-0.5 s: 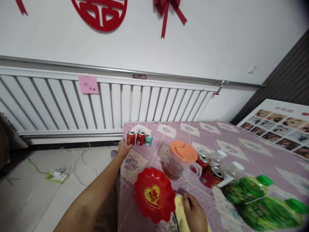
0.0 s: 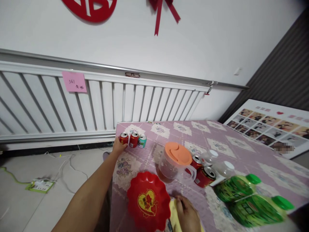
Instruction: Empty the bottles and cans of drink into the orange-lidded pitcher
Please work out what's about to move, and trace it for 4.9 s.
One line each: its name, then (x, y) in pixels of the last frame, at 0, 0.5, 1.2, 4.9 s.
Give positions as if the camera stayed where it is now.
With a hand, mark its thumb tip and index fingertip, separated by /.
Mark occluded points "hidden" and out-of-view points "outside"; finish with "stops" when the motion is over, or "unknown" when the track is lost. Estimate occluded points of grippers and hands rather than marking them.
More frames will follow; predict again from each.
red drink can with yellow lettering: (123, 139) (123, 138) (137, 174) (147, 193)
clear pitcher with orange lid: (173, 162) (173, 162) (173, 162) (204, 214)
right hand: (177, 198)/(174, 197) (177, 198)/(174, 197) (177, 199)/(172, 196) (227, 196)/(233, 210)

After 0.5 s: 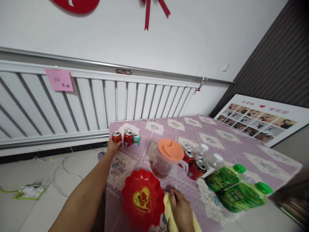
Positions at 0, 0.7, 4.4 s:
red drink can with yellow lettering: (116, 137) (131, 173) (141, 191)
clear pitcher with orange lid: (167, 159) (167, 159) (194, 206)
left hand: (122, 142)/(116, 137) (136, 183)/(131, 167) (132, 204)/(127, 185)
right hand: (171, 193)/(168, 191) (171, 194)/(166, 191) (214, 188)/(220, 200)

